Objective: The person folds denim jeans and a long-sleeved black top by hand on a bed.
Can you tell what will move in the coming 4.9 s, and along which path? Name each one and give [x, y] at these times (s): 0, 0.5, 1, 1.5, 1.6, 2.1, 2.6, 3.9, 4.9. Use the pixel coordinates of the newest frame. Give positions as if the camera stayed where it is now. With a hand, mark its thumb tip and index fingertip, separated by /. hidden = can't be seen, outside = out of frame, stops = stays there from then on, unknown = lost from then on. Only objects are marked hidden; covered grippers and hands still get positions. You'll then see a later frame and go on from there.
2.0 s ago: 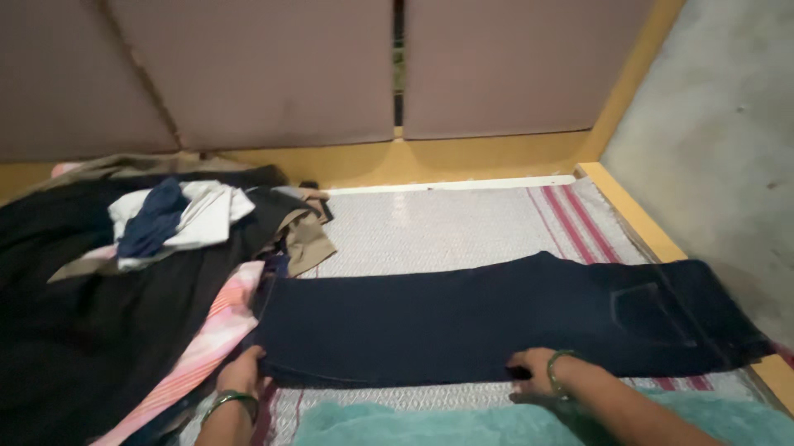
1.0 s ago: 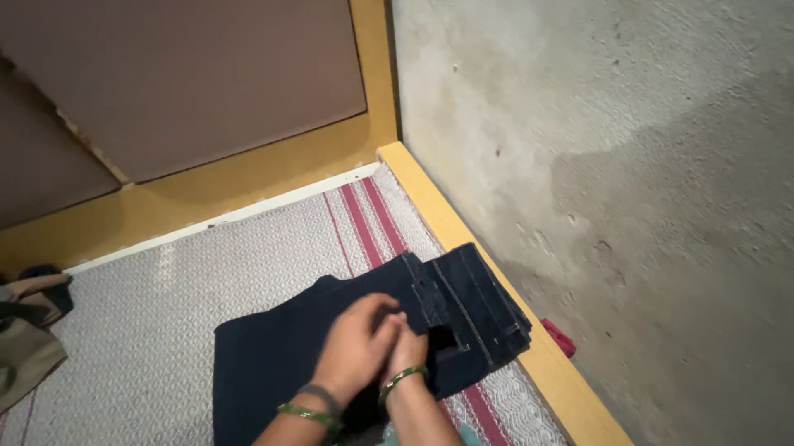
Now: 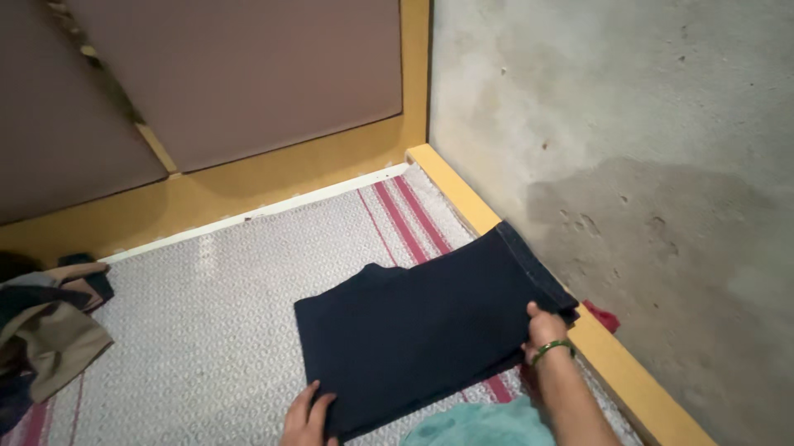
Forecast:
dark blue denim jeans: [428, 332] [423, 323] [424, 321] [335, 331] [337, 357] [337, 352] [330, 373] [350, 346] [334, 370]
left hand: [344, 430]/[333, 391] [318, 397]/[296, 386] [318, 366]/[297, 324] [190, 416]/[187, 360] [216, 445]/[212, 399] outside/[242, 411] [235, 434]/[230, 396] [276, 392]/[247, 350] [274, 393]/[243, 354]
right hand: [529, 303]/[526, 305] [526, 310]/[536, 318] [511, 287]/[511, 284] [455, 289]/[456, 287] [449, 321]/[455, 319] [459, 304]/[474, 290] [428, 323]/[434, 284] [272, 404]/[258, 362] [405, 330]/[397, 289]

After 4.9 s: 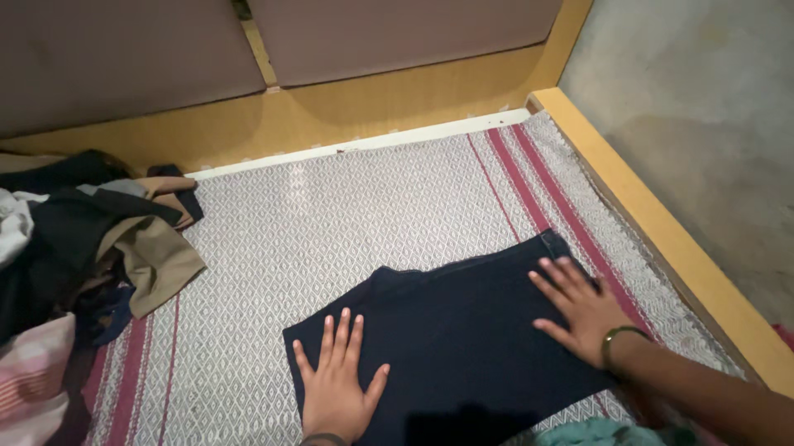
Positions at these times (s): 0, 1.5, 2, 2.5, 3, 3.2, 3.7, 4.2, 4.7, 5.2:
dark blue denim jeans: [453, 353] [447, 337] [398, 370] [418, 377] [463, 333] [477, 337] [477, 345] [478, 341] [443, 331] [391, 347]
left hand: [384, 365]/[354, 315] [334, 383]/[329, 365] [262, 399]/[260, 386] [308, 411]/[289, 338] outside/[573, 389] outside/[496, 418] outside [446, 429]/[429, 423] [321, 387]/[376, 366] [410, 407]/[418, 398]
right hand: [538, 323]/[531, 270] [581, 318]/[597, 299] [557, 392]/[567, 343] outside/[412, 408] [524, 339]/[532, 310] [534, 337]/[541, 296] [550, 354]/[554, 321] [534, 354]/[552, 342] [518, 332]/[510, 337] [498, 314]/[507, 353]

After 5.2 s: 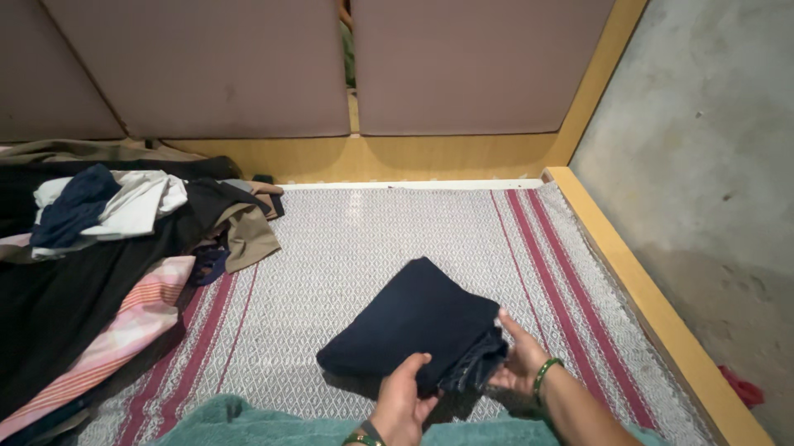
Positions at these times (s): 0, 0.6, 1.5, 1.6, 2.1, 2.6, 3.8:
dark blue denim jeans: [416, 325] [424, 311] [431, 338] [432, 335] stops
left hand: [426, 355]/[431, 358] [375, 343]/[371, 334] [366, 379]/[356, 373] [368, 383]/[358, 375] [443, 338]/[439, 314] [394, 331]/[374, 296] [402, 325]/[384, 288]
right hand: [500, 308]/[505, 352] [480, 341]/[490, 332] [507, 369]/[517, 369] [506, 366]/[518, 366] [454, 385]/[446, 337] [449, 387]/[442, 341] [434, 305]/[441, 274]

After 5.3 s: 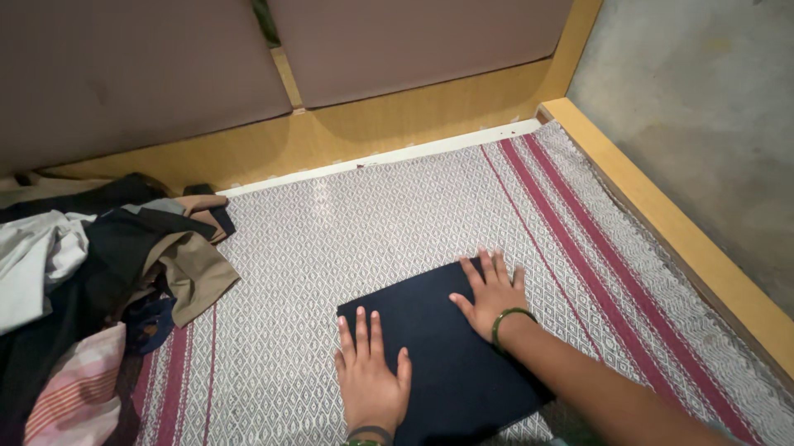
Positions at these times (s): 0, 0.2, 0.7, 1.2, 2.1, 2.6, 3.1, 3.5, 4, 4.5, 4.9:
dark blue denim jeans: [438, 351] [438, 351] [438, 351] [429, 348] [427, 336] [634, 341] outside outside outside outside outside
left hand: [402, 352]/[370, 309] [403, 351]/[371, 309] [411, 359]/[374, 320] [398, 395]/[353, 393] [295, 373]/[368, 364] [490, 284]/[533, 285] outside outside outside outside outside
right hand: [451, 295]/[465, 257] [450, 365]/[450, 306] [467, 391]/[461, 320] [485, 367]/[514, 313] [491, 322]/[488, 319] [677, 409]/[651, 344] outside outside outside outside outside

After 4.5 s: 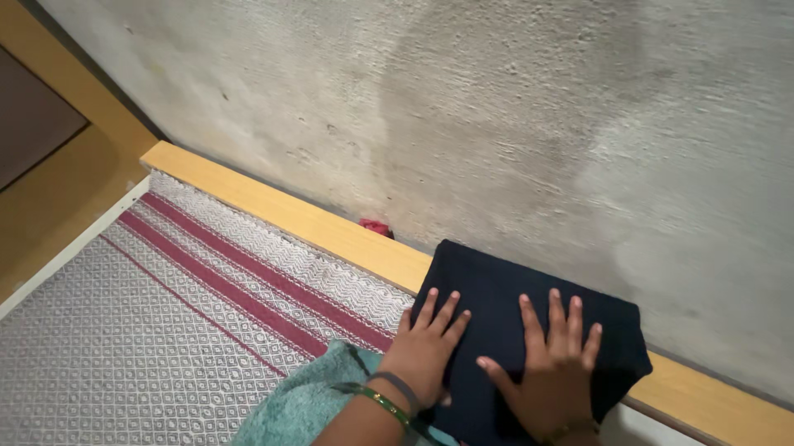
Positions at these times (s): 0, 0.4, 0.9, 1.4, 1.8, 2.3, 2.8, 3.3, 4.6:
black garment with white trim: outside outside outside outside outside hidden outside outside [181, 304]
left hand: [441, 392]/[466, 310] [444, 405]/[470, 310] [395, 398]/[381, 305] outside outside unknown
right hand: [483, 355]/[529, 297] [484, 360]/[528, 303] [460, 357]/[481, 306] outside/[161, 435] outside outside outside outside [203, 325]/[223, 327]

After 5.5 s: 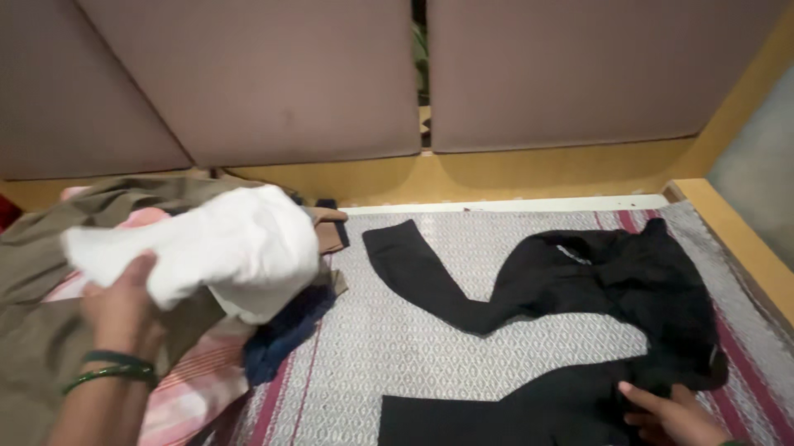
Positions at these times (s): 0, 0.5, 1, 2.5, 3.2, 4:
black garment with white trim: [645, 310] [639, 294] [648, 306] [501, 340] [489, 349] [519, 363]
white cloth: [223, 251] [127, 368] outside hidden hidden hidden
right hand: [622, 386]/[648, 392] [606, 370]/[629, 375] [631, 367]/[644, 394] [597, 418]/[601, 414] [553, 324]/[553, 317] [635, 414]/[607, 344]

